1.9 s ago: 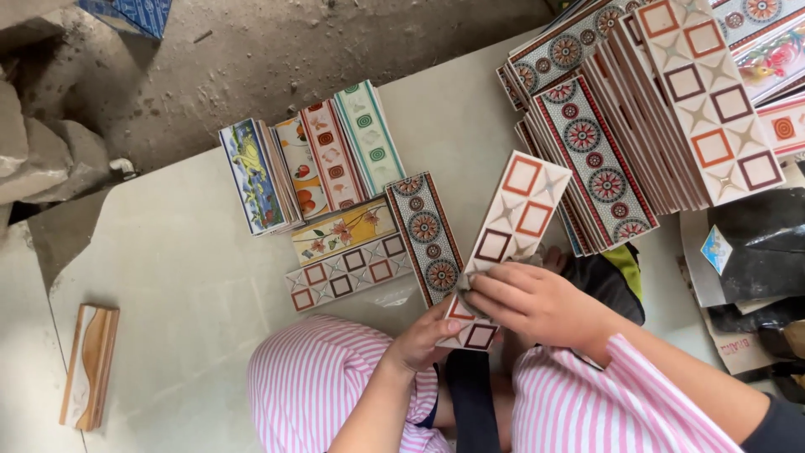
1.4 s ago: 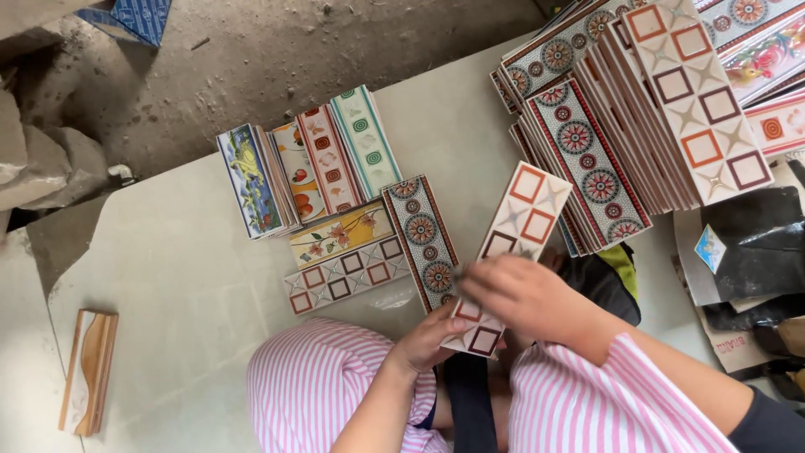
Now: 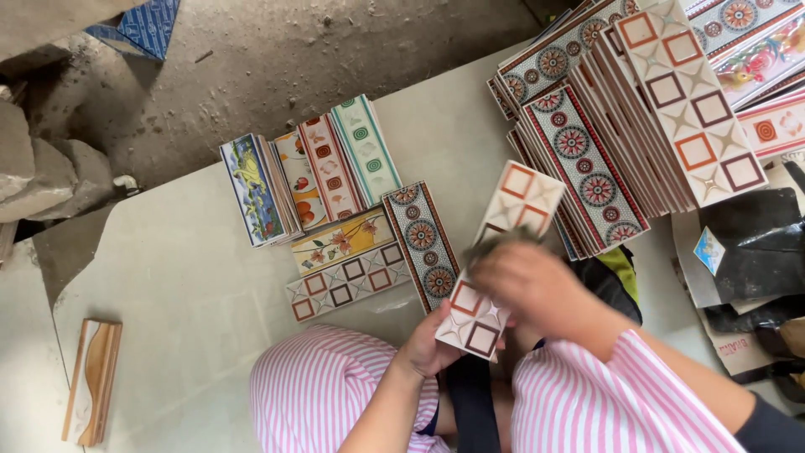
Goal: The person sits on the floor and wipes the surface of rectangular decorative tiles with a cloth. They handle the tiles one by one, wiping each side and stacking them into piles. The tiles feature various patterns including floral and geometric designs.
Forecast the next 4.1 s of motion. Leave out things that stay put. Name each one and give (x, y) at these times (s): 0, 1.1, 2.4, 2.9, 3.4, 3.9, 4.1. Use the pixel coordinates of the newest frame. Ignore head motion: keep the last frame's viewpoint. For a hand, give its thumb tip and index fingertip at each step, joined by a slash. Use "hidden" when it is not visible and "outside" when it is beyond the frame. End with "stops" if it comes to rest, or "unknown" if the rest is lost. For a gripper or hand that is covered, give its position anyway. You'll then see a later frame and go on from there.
cream tile with orange and brown squares: (501, 259) (411, 233) (344, 287) stops
gray wiping cloth: (496, 244) (500, 297) (430, 324) (438, 322) (444, 319) stops
left hand: (448, 301)/(501, 305) (433, 303)/(432, 258) (382, 290)/(368, 296) (381, 286)/(367, 290) (386, 290)/(369, 292) (394, 294)/(384, 289) (395, 291)/(385, 287)
right hand: (484, 292)/(471, 277) (474, 270)/(468, 276) (409, 300)/(395, 278) (424, 291)/(400, 283) (434, 290)/(409, 279) (440, 284)/(414, 278) (441, 286)/(417, 279)

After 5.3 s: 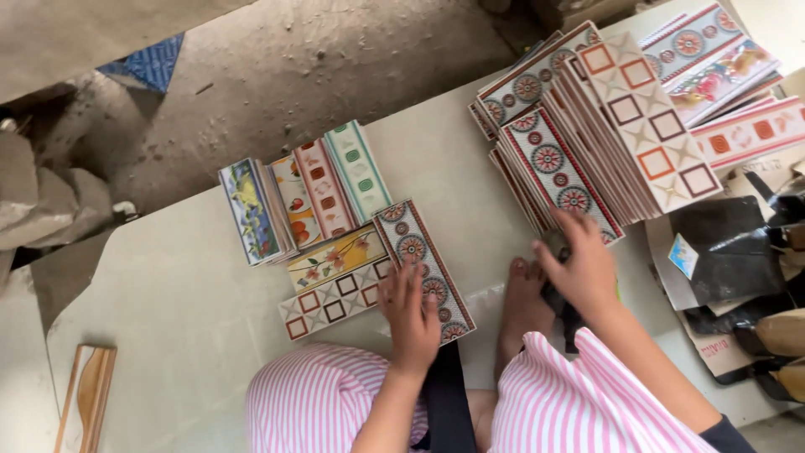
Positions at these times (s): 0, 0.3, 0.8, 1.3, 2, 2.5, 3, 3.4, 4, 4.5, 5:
gray wiping cloth: (557, 255) (564, 239) (568, 255) (578, 238) (569, 244) (575, 248) (549, 274) (568, 259) (518, 267) (467, 275) (450, 284)
red-bordered medallion tile: (560, 179) (557, 177) (541, 183) (494, 227) (499, 221) (502, 218) (500, 219) (504, 238) (498, 218) (482, 259) (478, 265)
red-bordered medallion tile: hidden hidden (621, 177) (621, 177) (590, 167) (584, 172) (579, 172) (555, 174) (552, 166) (540, 164) (540, 164)
left hand: (432, 294)/(421, 260) (544, 294)/(529, 250) (530, 253)/(531, 236) (491, 262)/(493, 247) (502, 255)/(501, 243) (508, 252)/(509, 241) (508, 255)/(511, 248) (503, 271)/(507, 258) (501, 246)/(488, 227) (438, 290)/(482, 285) (432, 295)/(480, 289)
right hand: (534, 248)/(551, 210) (548, 239)/(576, 199) (548, 248)/(562, 213) (564, 241)/(595, 198) (553, 249)/(575, 213) (559, 250)/(577, 217) (535, 276)/(531, 245) (560, 268)/(560, 240) (541, 250)/(559, 207) (481, 289)/(453, 276) (471, 308)/(448, 300)

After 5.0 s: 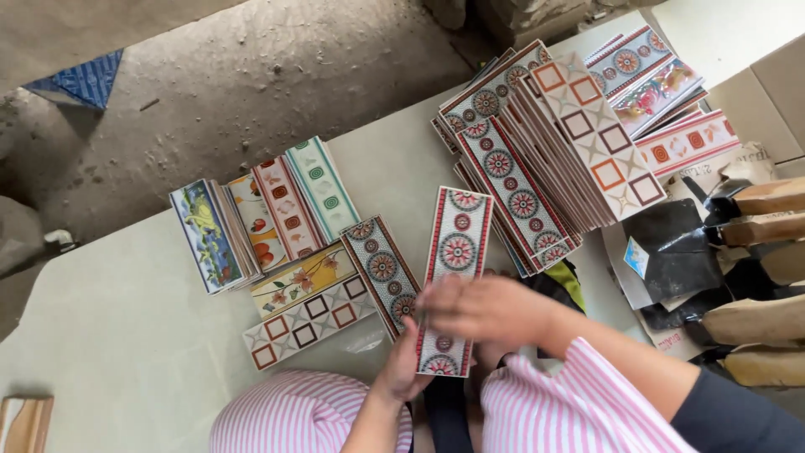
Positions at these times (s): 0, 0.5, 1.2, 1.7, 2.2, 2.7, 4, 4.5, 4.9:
gray wiping cloth: (428, 306) (401, 300) (452, 212) (449, 235) hidden hidden (521, 215) (542, 220) (531, 198)
red-bordered medallion tile: (453, 282) (424, 269) (419, 284) (436, 281) (421, 266) (397, 260) (481, 290) (478, 306) (458, 285)
left hand: (409, 317)/(457, 307) (386, 309)/(437, 294) (393, 321)/(460, 302) (408, 316)/(466, 312) (392, 307)/(439, 306) (376, 282)/(440, 288) (443, 329)/(469, 327) (439, 344)/(482, 339) (420, 322)/(476, 331)
right hand: (450, 329)/(426, 323) (453, 369)/(403, 320) (454, 224)/(439, 200) (452, 247)/(432, 236) (439, 359)/(415, 353) (445, 367)/(420, 361) (503, 203)/(502, 203) (529, 191)/(521, 198) (548, 190)/(546, 185)

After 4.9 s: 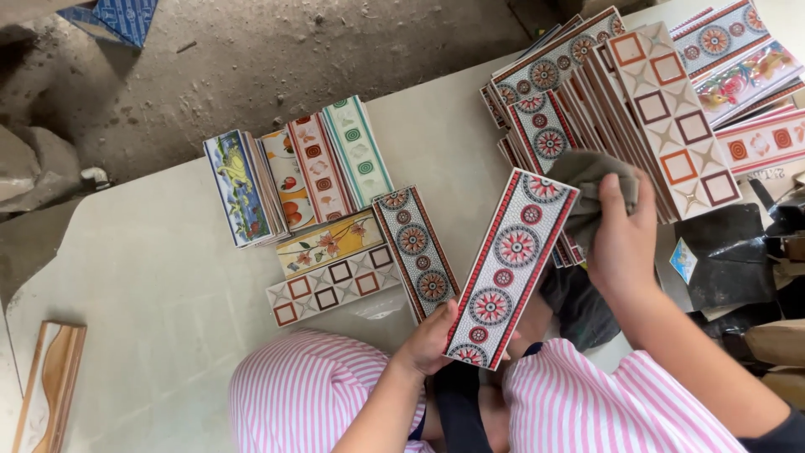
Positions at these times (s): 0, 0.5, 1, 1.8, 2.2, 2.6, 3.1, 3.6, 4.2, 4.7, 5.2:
gray wiping cloth: (591, 186) (488, 304) (509, 332) (539, 311) (519, 324) (523, 311) (529, 292) (573, 262) (581, 268) (499, 345) (470, 307)
red-bordered medallion tile: (507, 271) (456, 248) (434, 238) (469, 239) (465, 248) (462, 238) stops
red-bordered medallion tile: (550, 146) (550, 146) (550, 146) (550, 146) (550, 146) (550, 146) (550, 146) (586, 168) (576, 167) (438, 261) (455, 274)
left hand: (453, 303)/(508, 319) (425, 285)/(462, 274) (426, 280)/(450, 251) (427, 267)/(411, 234) (437, 272)/(395, 237) (445, 277)/(416, 237) (473, 302)/(468, 259) (464, 296)/(458, 255) (471, 302)/(462, 262) (412, 284)/(443, 253) (416, 274)/(485, 276)
right hand: (614, 178)/(611, 173) (481, 327)/(462, 302) (479, 316)/(471, 312) (519, 291)/(514, 287) (493, 297)/(498, 297) (489, 291)/(502, 288) (506, 271)/(506, 265) (557, 234)/(619, 211) (557, 238)/(594, 242) (464, 338)/(461, 285) (469, 352)/(457, 337)

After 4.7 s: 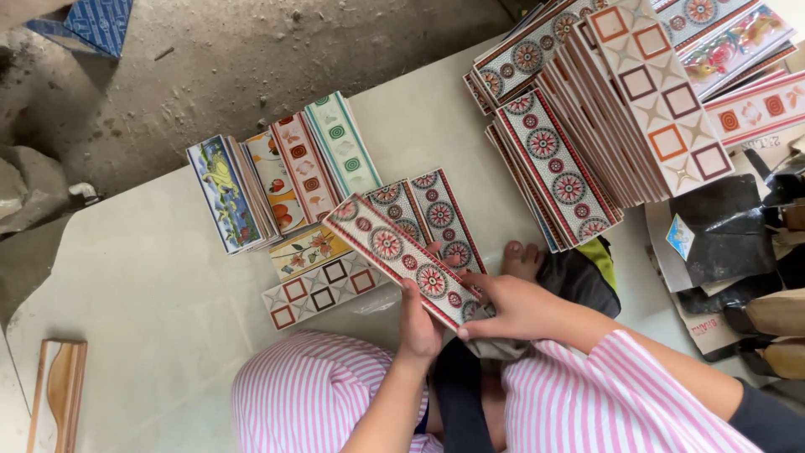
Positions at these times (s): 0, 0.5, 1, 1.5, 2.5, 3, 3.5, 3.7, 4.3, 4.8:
gray wiping cloth: (493, 337) (461, 301) (477, 256) (488, 258) (485, 259) (504, 221) (483, 251) (521, 200) (463, 332) (472, 304)
red-bordered medallion tile: (409, 262) (443, 268) (468, 288) (483, 298) (485, 304) (470, 304) (471, 293) (483, 291) (424, 257) (381, 259)
left hand: (401, 281)/(433, 248) (406, 271)/(477, 268) (430, 284)/(491, 300) (454, 293)/(509, 315) (450, 301)/(503, 311) (486, 329)/(489, 275) (495, 325)/(478, 269) (491, 318)/(491, 292) (394, 278)/(448, 253) (353, 282)/(398, 242)
right hand: (457, 333)/(453, 278) (462, 348)/(450, 333) (463, 292)/(461, 253) (476, 282)/(473, 254) (468, 283)/(476, 243) (498, 229)/(496, 206) (478, 275)/(485, 246) (508, 219)/(525, 189) (454, 366)/(453, 341) (470, 340)/(462, 318)

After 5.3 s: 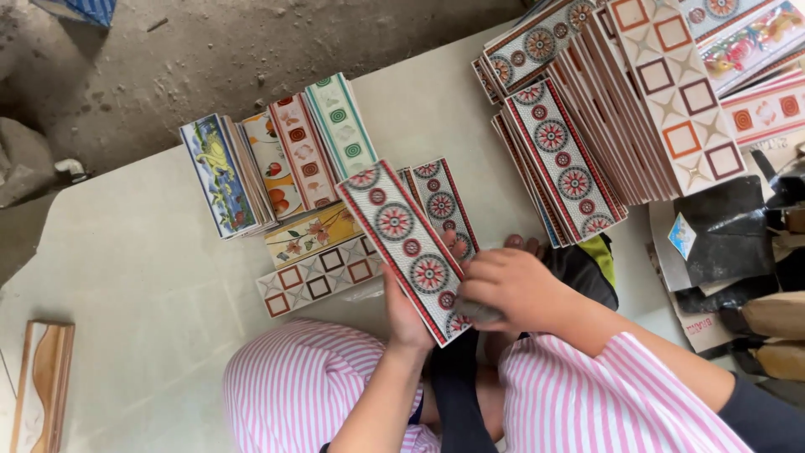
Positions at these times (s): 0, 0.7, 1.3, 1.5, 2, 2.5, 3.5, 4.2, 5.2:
gray wiping cloth: (475, 306) (508, 280) (542, 302) (543, 285) (524, 293) (522, 282) (518, 256) (564, 234) (491, 319)
red-bordered medallion tile: (413, 250) (437, 252) (474, 239) (492, 213) (460, 228) (457, 228) stops
red-bordered medallion tile: (563, 160) (563, 160) (563, 160) (563, 160) (563, 160) (563, 160) (563, 160) (565, 160) (407, 250)
left hand: (381, 263)/(431, 233) (400, 261)/(438, 232) (445, 260)/(436, 234) (470, 275)/(457, 235) (466, 286)/(446, 241) (468, 285)/(449, 240) (468, 284)/(450, 240) (465, 283)/(450, 241) (406, 285)/(429, 238)
right hand: (463, 322)/(460, 293) (504, 281)/(492, 257) (508, 284)/(499, 278) (516, 257)/(512, 249) (485, 264)/(484, 258) (486, 264)/(484, 241) (501, 245)/(506, 225) (560, 216)/(592, 178) (466, 331)/(455, 266)

